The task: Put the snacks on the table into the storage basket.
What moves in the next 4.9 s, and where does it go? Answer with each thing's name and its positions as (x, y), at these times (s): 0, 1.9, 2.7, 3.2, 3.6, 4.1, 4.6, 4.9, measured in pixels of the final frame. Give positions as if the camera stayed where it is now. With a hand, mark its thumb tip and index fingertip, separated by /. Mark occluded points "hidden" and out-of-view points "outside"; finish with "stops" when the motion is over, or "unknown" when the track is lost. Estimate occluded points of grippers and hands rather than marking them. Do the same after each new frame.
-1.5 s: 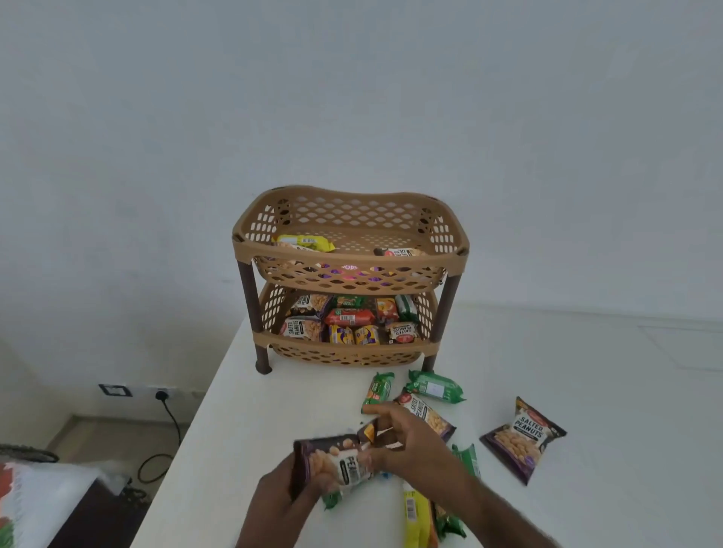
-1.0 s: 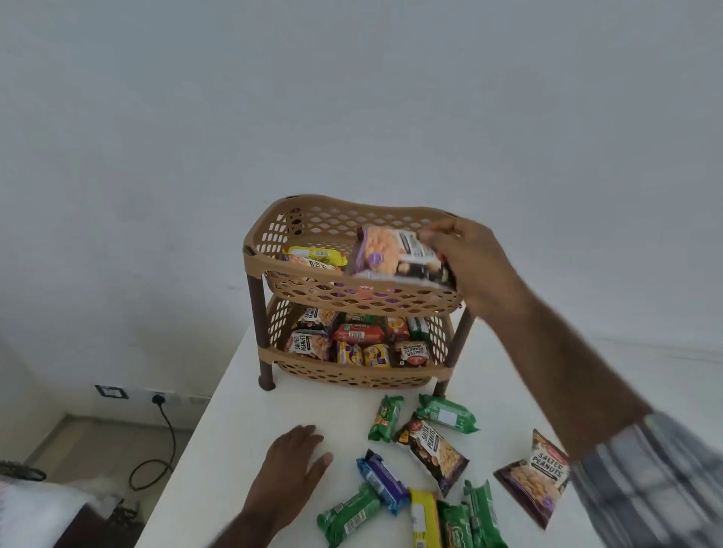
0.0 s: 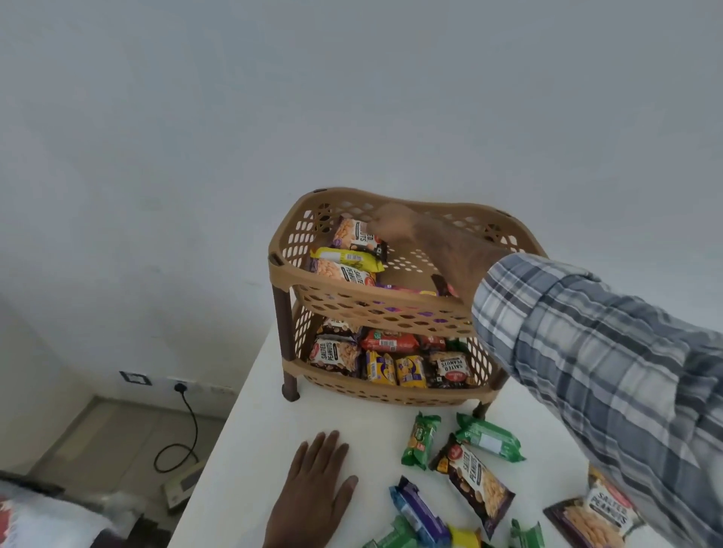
green biscuit packet: (395, 537) (399, 257) (405, 246) stops
blue and purple biscuit packet: (419, 512) (419, 512) (419, 527) (426, 459) (441, 252) (400, 275) (400, 269) (400, 269)
left hand: (352, 476)/(344, 457) (378, 504)/(369, 488) (420, 538)/(426, 499) (406, 438)/(427, 442) (389, 488)/(378, 470) (384, 503)/(377, 469) (378, 508)/(375, 479) (376, 495)/(375, 460)
right hand: (368, 227)/(379, 231) (384, 241)/(399, 241) (488, 507)/(481, 496) (417, 459)/(436, 424) (432, 236)/(462, 225) (390, 265)/(404, 261) (411, 251)/(409, 255) (462, 242)/(451, 231)

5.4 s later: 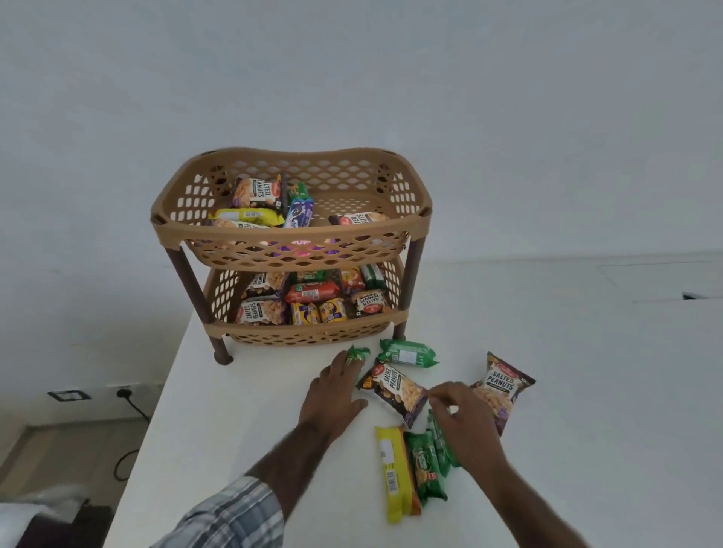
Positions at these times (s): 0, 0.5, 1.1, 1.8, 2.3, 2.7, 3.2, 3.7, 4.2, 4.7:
green biscuit packet: (356, 357) (353, 360) (339, 173) (328, 205) stops
salted peanuts packet: (500, 389) (500, 389) (500, 389) (500, 389) (500, 389) (500, 389) (495, 395) (456, 411) (432, 422) (435, 417)
green biscuit packet: (442, 443) (442, 443) (442, 443) (442, 443) (442, 443) (442, 443) (442, 443) (423, 456) (408, 461) (408, 461)
green biscuit packet: (425, 466) (425, 466) (425, 466) (425, 466) (425, 466) (425, 466) (429, 467) (396, 464) (368, 469) (368, 469)
yellow biscuit packet: (396, 473) (396, 473) (396, 473) (396, 473) (396, 473) (396, 473) (412, 486) (376, 480) (347, 499) (337, 467)
left hand: (364, 400)/(359, 360) (340, 363)/(345, 348) (303, 403)/(301, 394) (306, 422)/(305, 403) (304, 422)/(305, 406) (301, 414)/(302, 393) (427, 487)/(436, 439) (396, 501)/(401, 448) (349, 480)/(342, 426) (335, 460)/(326, 406)
right hand: (434, 402)/(427, 399) (340, 364)/(353, 334) (326, 160)/(342, 161) (297, 191)/(318, 184) (292, 206)/(296, 205) (310, 164)/(309, 167) (480, 384)/(484, 365) (429, 433)/(435, 406) (430, 411)/(462, 407) (430, 415)/(446, 386)

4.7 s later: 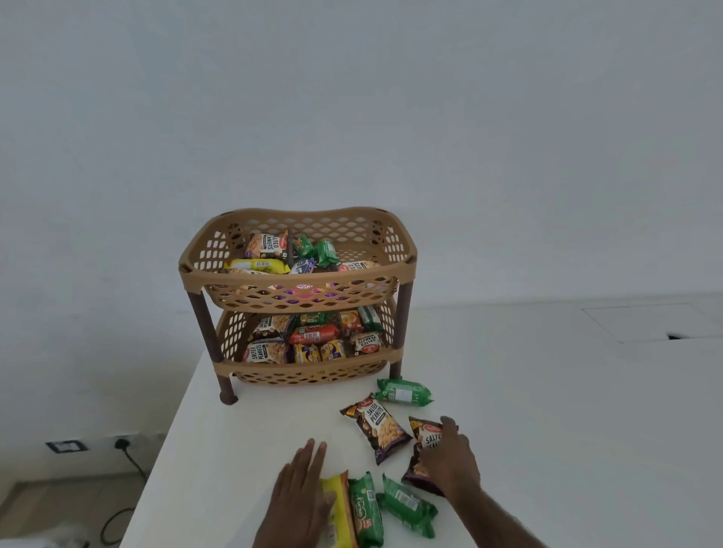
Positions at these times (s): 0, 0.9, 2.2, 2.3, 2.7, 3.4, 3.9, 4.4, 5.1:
salted peanuts packet: (429, 453) (366, 218) (358, 251) stops
green biscuit packet: (403, 393) (403, 393) (395, 390) (394, 390) (402, 421) (321, 226) (324, 266) (317, 265) (316, 262)
left hand: (331, 491)/(324, 441) (325, 456)/(324, 457) (315, 474)/(313, 443) (308, 478)/(304, 446) (306, 482)/(302, 450) (306, 476)/(306, 461) (303, 464)/(301, 456) (303, 480)/(301, 462) (341, 521)/(343, 473)
right hand: (424, 451)/(440, 423) (364, 213)/(366, 202) (398, 400)/(400, 371) (396, 410)/(398, 381) (390, 424)/(397, 386) (312, 220)/(325, 207) (304, 260)/(314, 258) (319, 247)/(325, 252) (383, 452)/(386, 433)

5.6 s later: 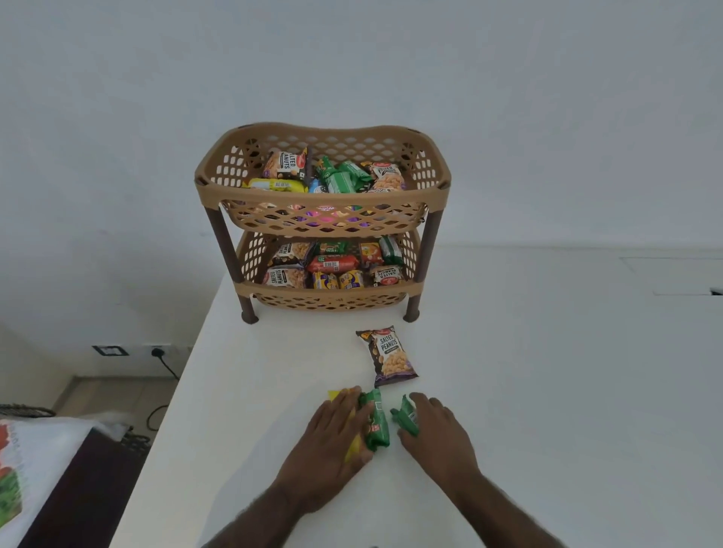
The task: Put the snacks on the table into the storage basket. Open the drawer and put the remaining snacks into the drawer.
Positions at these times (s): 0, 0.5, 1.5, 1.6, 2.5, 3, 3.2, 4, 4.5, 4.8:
green biscuit packet: (407, 417) (377, 308) hidden hidden (348, 249) stops
green biscuit packet: (376, 418) (379, 420) (379, 420) (379, 420) (379, 420) (359, 390) (357, 387) stops
yellow biscuit packet: (350, 427) (356, 430) (356, 430) (356, 430) (356, 430) (331, 401) (334, 404) (329, 408) stops
salted peanuts packet: (386, 355) (386, 355) (386, 355) (386, 355) (382, 349) (400, 386) (394, 382) (386, 388) stops
left hand: (369, 447)/(370, 400) (315, 404)/(305, 369) (315, 408)/(307, 383) (315, 406)/(307, 381) (357, 439)/(365, 400) (355, 426)/(357, 384) (355, 422)/(347, 378) (271, 470)/(262, 428) outside/(233, 531) outside
right hand: (401, 427)/(409, 398) (366, 317)/(377, 296) (352, 261)/(349, 247) (363, 269)/(359, 258) (376, 371)/(373, 349) (388, 421)/(399, 383) (375, 407)/(389, 372) (353, 496)/(365, 454) outside outside

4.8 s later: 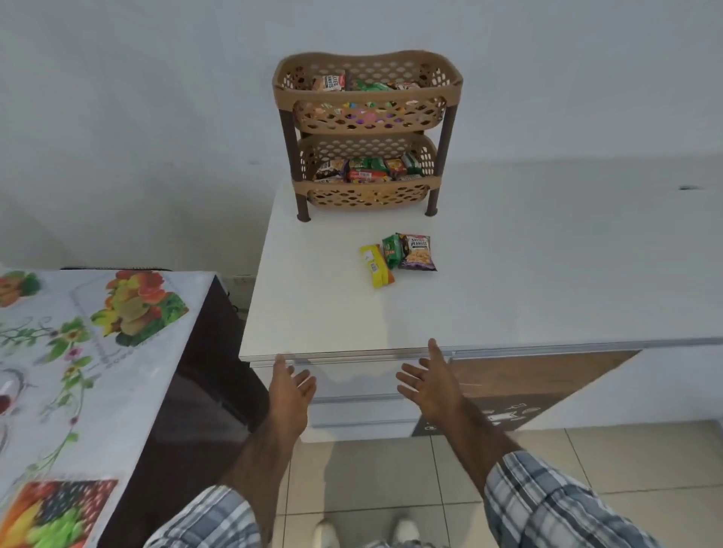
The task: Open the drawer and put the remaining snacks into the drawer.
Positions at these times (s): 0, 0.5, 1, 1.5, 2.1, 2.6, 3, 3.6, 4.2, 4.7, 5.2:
yellow biscuit packet: (376, 264) (376, 264) (376, 264) (376, 264) (376, 264) (376, 264) (376, 264) (376, 264) (376, 264) (372, 254) (344, 280)
white drawer: (352, 377) (347, 376) (353, 376) (354, 373) (357, 393) (357, 434) (361, 472) (363, 490) stops
left hand: (286, 354)/(301, 362) (281, 353)/(287, 354) (276, 371)/(284, 373) (275, 375)/(283, 376) (271, 398)/(278, 395) (264, 447)/(275, 446) (257, 493)/(269, 491) (259, 417)/(248, 403) (321, 322)/(307, 297) (329, 312)/(315, 289) (331, 290)/(324, 283)
right hand: (425, 341)/(411, 358) (402, 338)/(396, 341) (407, 360)/(401, 365) (410, 366)/(404, 369) (416, 390)/(407, 392) (422, 439)/(412, 443) (428, 484)/(420, 489) (504, 478)/(493, 499) (419, 348)/(423, 365) (361, 277)/(371, 251) (348, 297)/(350, 276)

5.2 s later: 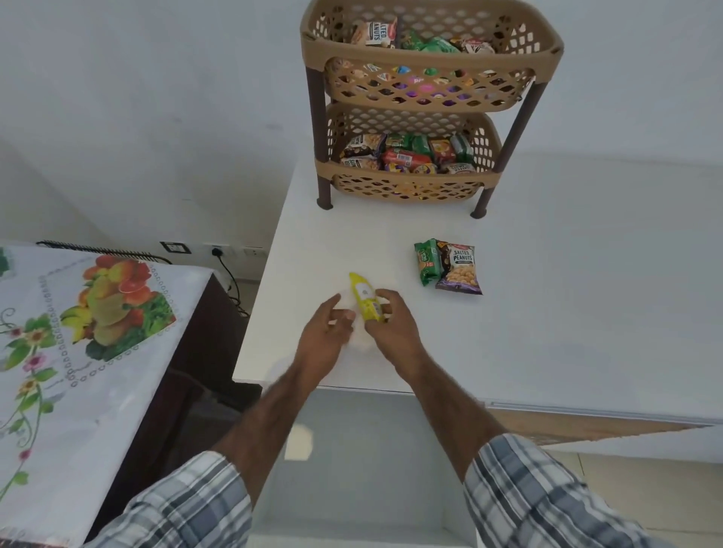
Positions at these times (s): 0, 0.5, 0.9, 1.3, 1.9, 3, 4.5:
green biscuit packet: (428, 261) (428, 261) (428, 261) (424, 253) (408, 261) (355, 444) (366, 452)
yellow biscuit packet: (366, 297) (330, 392) (343, 449) (346, 440) (334, 442) (307, 451) (307, 451)
salted peanuts packet: (459, 268) (459, 268) (459, 268) (459, 268) (459, 268) (459, 268) (363, 358)
left hand: (350, 313)/(342, 299) (339, 384)/(341, 378) (340, 466)/(333, 448) (322, 461)/(330, 441) (326, 439)/(328, 429) (358, 452)/(351, 438) (362, 360)/(367, 362)
right hand: (369, 322)/(375, 295) (347, 401)/(342, 380) (427, 319)/(422, 316) (435, 265)/(430, 258) (417, 274)/(418, 254) (423, 340)/(424, 330) (380, 412)/(360, 381)

